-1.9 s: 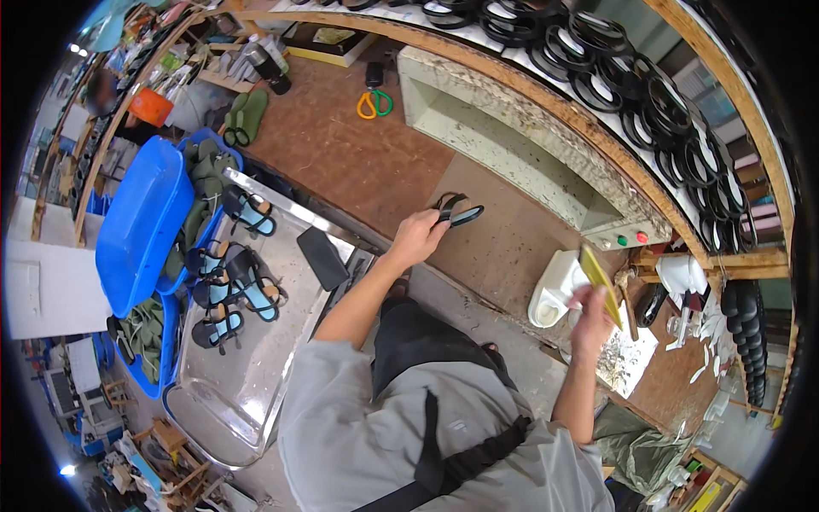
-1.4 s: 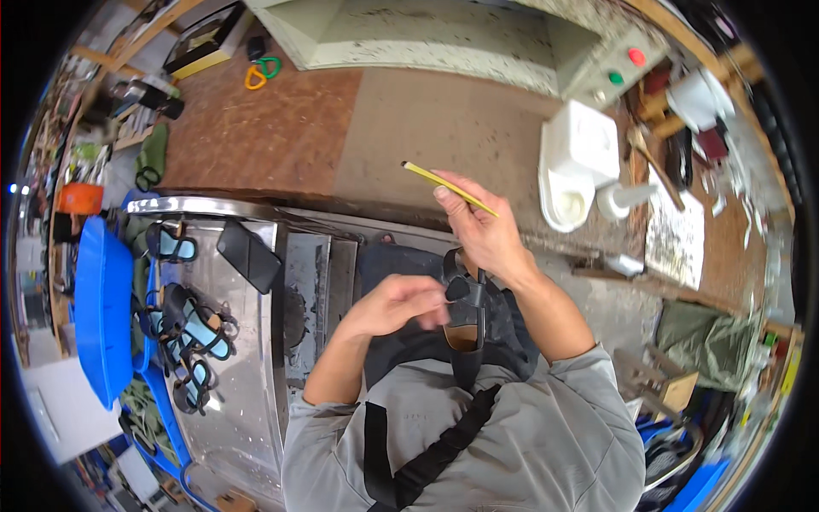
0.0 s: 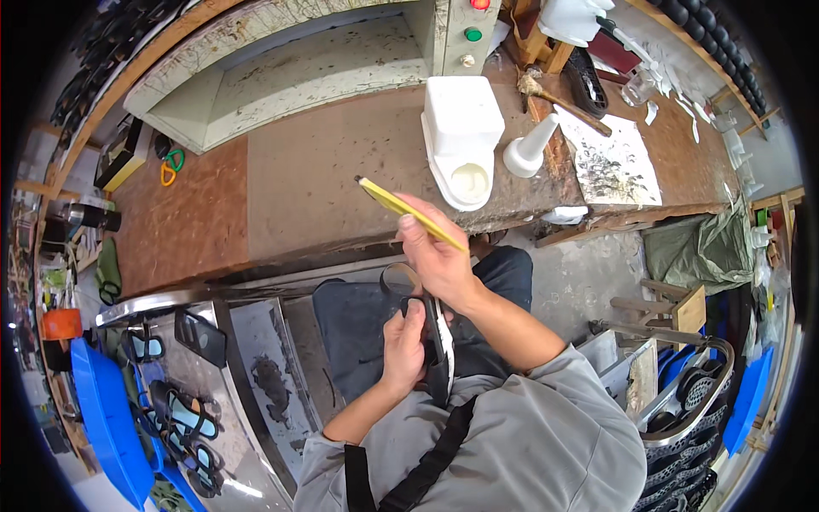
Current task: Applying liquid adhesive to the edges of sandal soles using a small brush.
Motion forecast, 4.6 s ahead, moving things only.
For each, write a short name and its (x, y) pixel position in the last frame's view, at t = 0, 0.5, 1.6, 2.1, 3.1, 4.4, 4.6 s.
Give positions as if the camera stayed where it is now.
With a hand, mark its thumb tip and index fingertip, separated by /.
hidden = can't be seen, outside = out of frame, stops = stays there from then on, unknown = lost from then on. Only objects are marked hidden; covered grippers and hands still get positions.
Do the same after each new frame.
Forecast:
black strappy sandal with white underside: (435, 339) (404, 276) (424, 283) (430, 305) (440, 321) (453, 331) (451, 338)
yellow flat glue brush: (411, 214) (507, 189) (493, 254) (508, 299) (528, 381) (542, 323) (541, 277)
left hand: (413, 303)/(437, 303) (369, 245)/(401, 245) (386, 264)/(429, 245) (390, 291)/(423, 252) (397, 297)/(425, 252) (418, 322)/(446, 279) (417, 336)/(450, 291)
right hand: (403, 225)/(397, 203) (498, 188)/(497, 183) (483, 262)/(485, 242) (500, 315)/(500, 295) (511, 388)/(518, 372) (523, 330)/(527, 314) (525, 293)/(531, 273)

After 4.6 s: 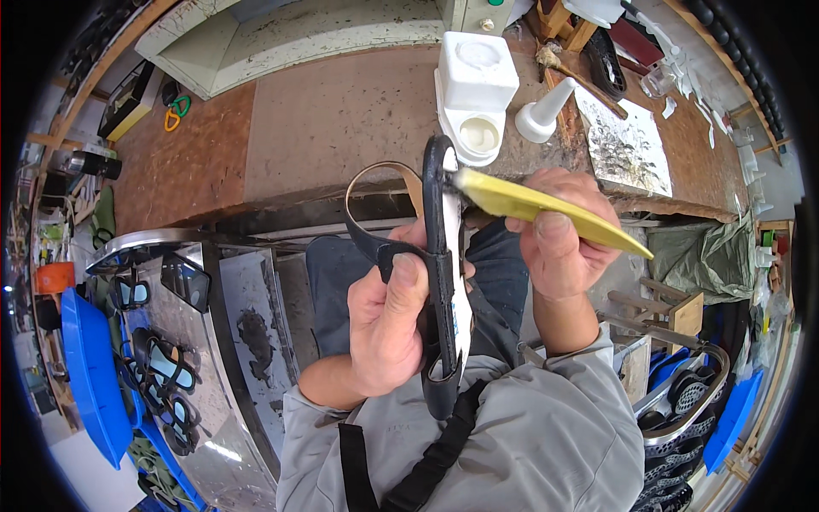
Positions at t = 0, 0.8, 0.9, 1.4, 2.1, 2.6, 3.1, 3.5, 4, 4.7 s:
black strappy sandal with white underside: (444, 275) (351, 164) (346, 174) (366, 156) (389, 156) (388, 187) (394, 207) (403, 209) (408, 212) (410, 227)
yellow flat glue brush: (550, 211) (494, 234) (489, 236) (513, 146) (518, 164) (504, 224) (524, 286) (538, 312) (556, 309) (541, 242)
left hand: (406, 264)/(447, 225) (391, 249)/(375, 211) (394, 256)/(387, 224) (383, 184)/(383, 180) (401, 226)/(410, 209) (404, 299)/(413, 268) (403, 320)/(419, 287) (413, 313)/(425, 277) (424, 321)/(434, 288) (425, 367)/(398, 342)
right hand: (531, 228)/(539, 205) (480, 205)/(467, 220) (470, 207)/(458, 219) (504, 145)/(504, 140) (514, 159)/(511, 157) (487, 237)/(492, 212) (507, 300)/(514, 276) (520, 329)/(527, 301) (539, 328)/(547, 302) (525, 257)/(529, 229)

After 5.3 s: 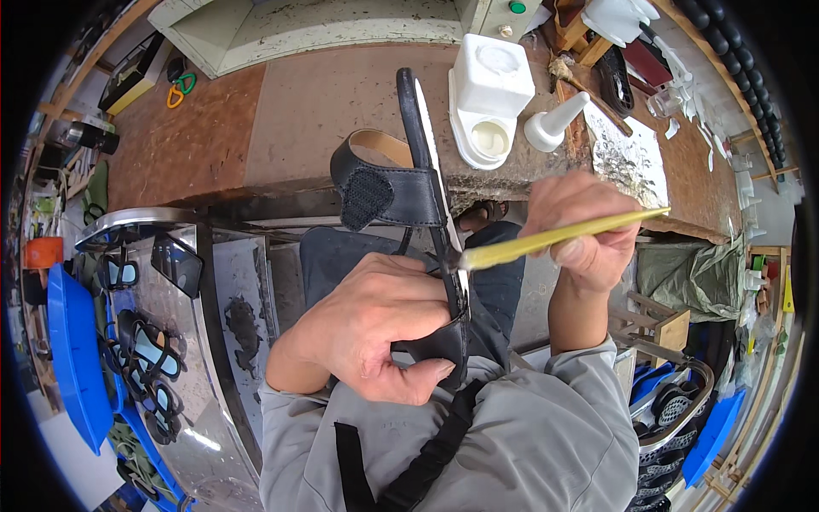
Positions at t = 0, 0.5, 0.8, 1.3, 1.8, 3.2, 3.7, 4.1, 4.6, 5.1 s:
black strappy sandal with white underside: (433, 224) (417, 213) (384, 192) (371, 262) (341, 189) (422, 253) (437, 276) (434, 276) (430, 269) (394, 224)
yellow flat glue brush: (558, 237) (548, 243) (520, 260) (515, 191) (483, 235) (520, 286) (549, 251) (551, 269) (540, 286) (525, 158)
left hand: (432, 364)/(414, 334) (430, 343)/(435, 314) (395, 319)/(408, 282) (273, 284)/(313, 292) (317, 248)/(277, 198) (404, 262)/(427, 213) (425, 291)/(419, 256) (424, 294)/(423, 252) (406, 267)/(428, 212) (373, 211)/(372, 165)
right hand: (553, 256)/(552, 228) (554, 256)/(540, 239) (512, 278)/(507, 265) (504, 165)/(474, 174) (471, 196)/(463, 215) (495, 296)/(509, 271) (537, 265)/(536, 248) (531, 284)/(536, 255) (525, 307)/(525, 279) (514, 156)/(515, 152)

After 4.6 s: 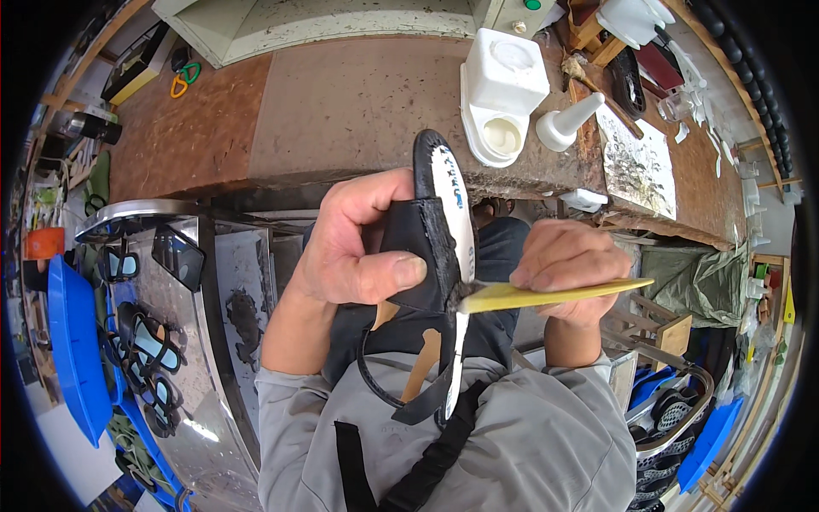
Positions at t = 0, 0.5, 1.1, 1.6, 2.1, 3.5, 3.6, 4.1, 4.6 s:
black strappy sandal with white underside: (442, 275) (402, 224) (425, 190) (452, 204) (464, 230) (471, 260) (470, 259) (462, 258) (395, 196)
yellow flat glue brush: (553, 294) (535, 158) (531, 153) (540, 220) (558, 276) (587, 286) (578, 290) (579, 306) (596, 224)
left hand: (418, 273)/(441, 215) (381, 210)/(379, 162) (404, 169)/(405, 134) (437, 191)/(425, 143) (447, 202)/(435, 148) (459, 244)/(442, 178) (454, 246)/(440, 178) (443, 223)/(427, 155) (329, 212)/(306, 96)
right hand: (538, 315)/(538, 286) (524, 156)/(524, 152) (520, 151)/(519, 152) (521, 227)/(532, 206) (534, 284)/(548, 259) (567, 298)/(585, 269) (555, 303)/(572, 273) (563, 325)/(565, 298) (600, 206)/(588, 189)

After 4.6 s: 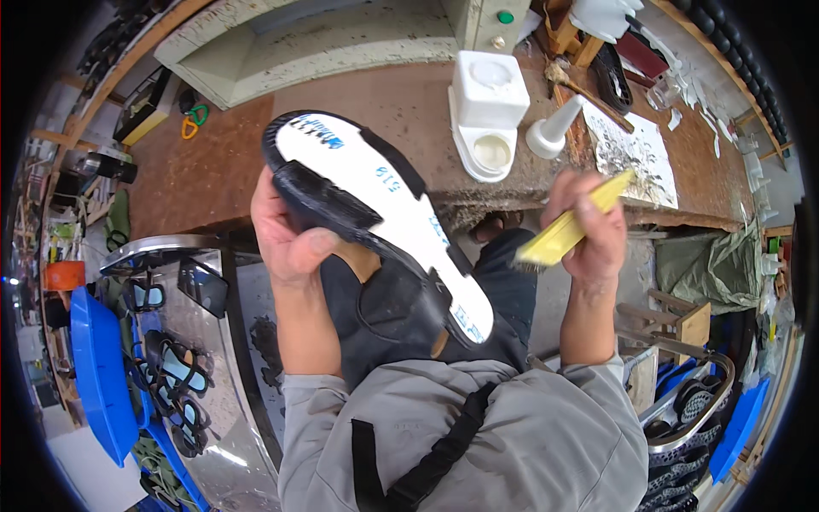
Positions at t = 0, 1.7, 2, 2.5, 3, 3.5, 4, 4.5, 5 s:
black strappy sandal with white underside: (384, 220) (377, 210) (392, 219) (397, 209) (396, 228) (404, 222) (408, 250) (380, 197) outside
yellow flat glue brush: (573, 223) (546, 223) (518, 295) (534, 331) (539, 287) (555, 339) (556, 297) (507, 301) (522, 125)
left hand: (329, 238)/(302, 142) (408, 287)/(416, 289) (428, 303)/(438, 303) (428, 297)/(437, 301) (431, 321)/(436, 323) (436, 319)/(440, 319) (449, 352)/(451, 347) (398, 296)/(436, 275) (402, 142)/(409, 115)
right hand: (574, 206)/(562, 191) (547, 221)/(530, 214) (499, 308)/(507, 283) (513, 341)/(523, 320) (522, 297)/(522, 278) (538, 350)/(538, 327) (547, 309)/(542, 288) (484, 296)/(476, 297) (482, 115)/(477, 130)

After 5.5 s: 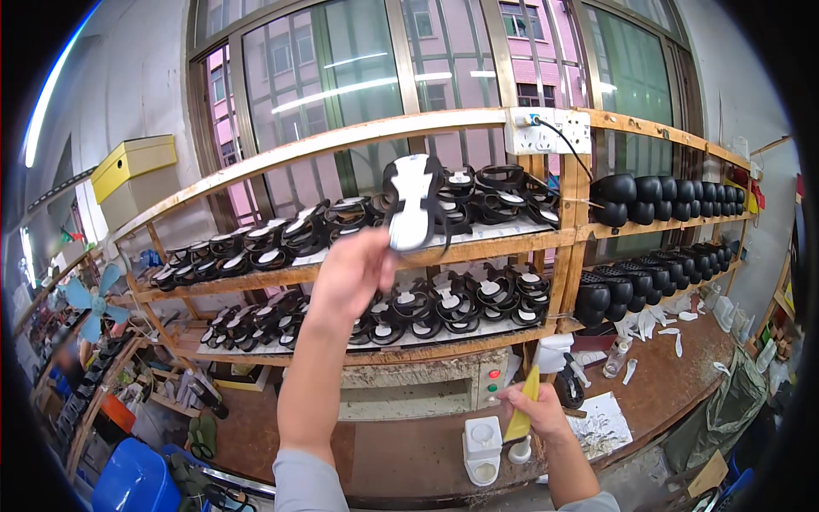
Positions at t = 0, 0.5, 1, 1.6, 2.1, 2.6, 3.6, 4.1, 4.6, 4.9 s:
black strappy sandal with white underside: (413, 205) (407, 186) (410, 189) (401, 187) (401, 187) hidden hidden hidden hidden hidden
yellow flat glue brush: (523, 404) (564, 428) (541, 424) (523, 423) (475, 410) (444, 469) (548, 488) (558, 479) (531, 478) (535, 484)
white plastic glue dispenser pot: (482, 449) (482, 449) (482, 449) (482, 449) (482, 449) (482, 449) (482, 453) (478, 461) (473, 499) (431, 486)
left hand: (382, 232)/(391, 247) (394, 179)/(395, 184) (401, 187)/(402, 193) outside outside/(436, 510) outside (479, 453)/(483, 416) (465, 460)/(450, 433) (452, 502)/(443, 482) (413, 489)/(409, 471)
right hand: (512, 395)/(501, 400) (559, 411)/(549, 416) (538, 407)/(529, 414) (519, 406)/(514, 412) (467, 396)/(462, 401) (438, 460)/(432, 463) (555, 484)/(547, 480) (567, 474)/(560, 473) (540, 472)/(532, 472) (543, 479)/(535, 478)

